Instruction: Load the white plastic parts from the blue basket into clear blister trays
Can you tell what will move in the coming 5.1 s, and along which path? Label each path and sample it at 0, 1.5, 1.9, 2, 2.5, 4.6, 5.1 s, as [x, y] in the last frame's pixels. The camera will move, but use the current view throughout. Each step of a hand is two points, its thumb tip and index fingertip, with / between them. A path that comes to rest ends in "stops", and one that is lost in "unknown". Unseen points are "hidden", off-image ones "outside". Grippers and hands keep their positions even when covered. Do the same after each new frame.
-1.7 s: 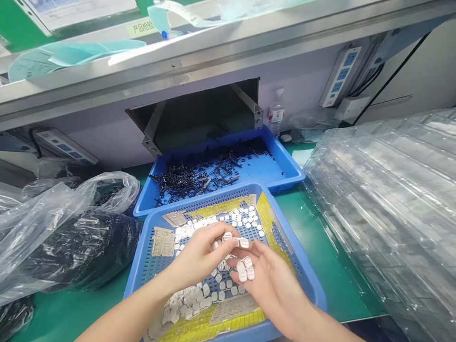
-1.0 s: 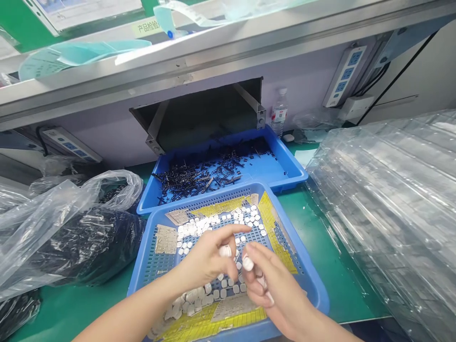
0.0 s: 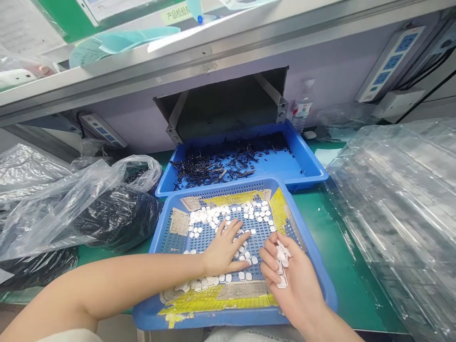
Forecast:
handful of white plastic parts: [283, 261] [267, 250] [256, 252] [257, 254] [246, 263] hidden hidden
left hand: [251, 269]/[250, 236] [256, 212]/[264, 229] [245, 205]/[259, 229] [245, 204]/[258, 229] [242, 207]/[256, 231] unknown
right hand: [273, 233]/[276, 243] [257, 234]/[250, 232] [244, 249]/[243, 238] [244, 251]/[242, 240] [237, 269]/[232, 260] unknown

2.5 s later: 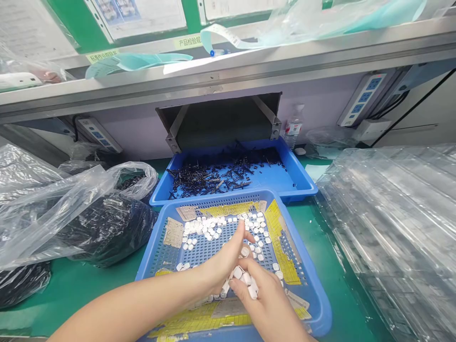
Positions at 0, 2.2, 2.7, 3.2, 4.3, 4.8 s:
handful of white plastic parts: [244, 275] outside hidden hidden hidden hidden
handful of white plastic parts: hidden hidden hidden hidden [228, 243] [240, 248]
right hand: [236, 281]/[230, 272] outside outside unknown

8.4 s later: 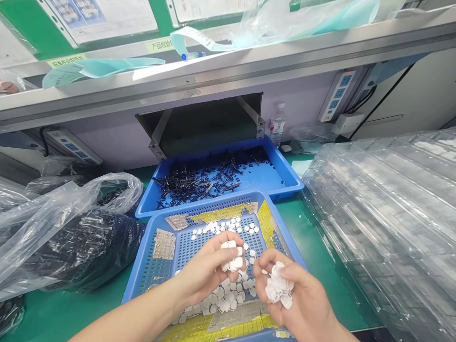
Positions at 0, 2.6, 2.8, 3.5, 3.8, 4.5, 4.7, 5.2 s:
handful of white plastic parts: hidden hidden hidden [249, 253] [249, 259] [258, 261] stops

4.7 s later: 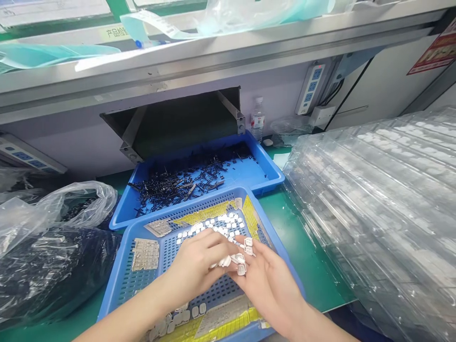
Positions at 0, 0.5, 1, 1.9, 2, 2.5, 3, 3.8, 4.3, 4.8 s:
handful of white plastic parts: [237, 257] [238, 260] [238, 256] [235, 260] [235, 259] [232, 258] [224, 274] [223, 285] [221, 277] [230, 277]
left hand: [233, 262]/[240, 256] [225, 254]/[234, 253] [215, 244]/[227, 244] [221, 252]/[224, 257] [224, 257]/[224, 262] [241, 276]/[230, 273] [227, 227]/[237, 273] [226, 228]/[244, 291] [234, 245]/[246, 244] [235, 237]/[244, 237]
right hand: [251, 237]/[241, 239] [247, 240]/[235, 241] [249, 238]/[238, 238] [236, 249]/[232, 257] [230, 258]/[232, 260] [234, 252]/[235, 265] [253, 242]/[241, 255] [232, 271]/[236, 275] [249, 246]/[248, 254] [231, 259]/[239, 264]

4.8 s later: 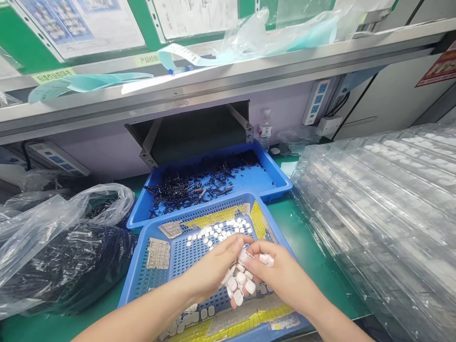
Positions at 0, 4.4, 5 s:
handful of white plastic parts: hidden [246, 272] [237, 264]
right hand: [243, 259]/[250, 265] [255, 242]/[243, 259] [244, 263]/[235, 244]

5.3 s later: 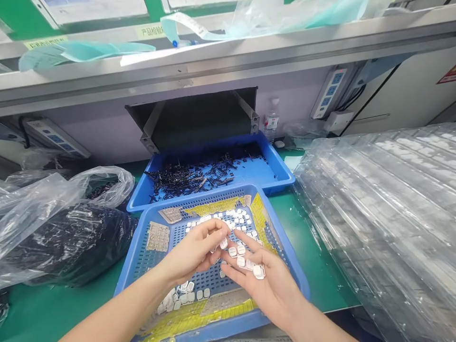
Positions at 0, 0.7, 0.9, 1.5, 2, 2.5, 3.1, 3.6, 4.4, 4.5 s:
handful of white plastic parts: [238, 254] [231, 261] [230, 262] [239, 264] [251, 280] [256, 271] [265, 274] hidden [438, 158] hidden
left hand: [230, 227]/[228, 236] [229, 233]/[242, 241] [228, 231]/[242, 240] [217, 218]/[231, 235] [252, 249]/[258, 258] [231, 216]/[238, 220] [223, 254]/[218, 264] outside/[425, 183] outside/[435, 114] [362, 157]/[339, 168]
right hand: [248, 257]/[234, 233] [236, 246]/[231, 252] [235, 246]/[237, 262] [250, 244]/[236, 256] [241, 240]/[236, 248] [247, 240]/[242, 244] [250, 246]/[251, 252] unknown

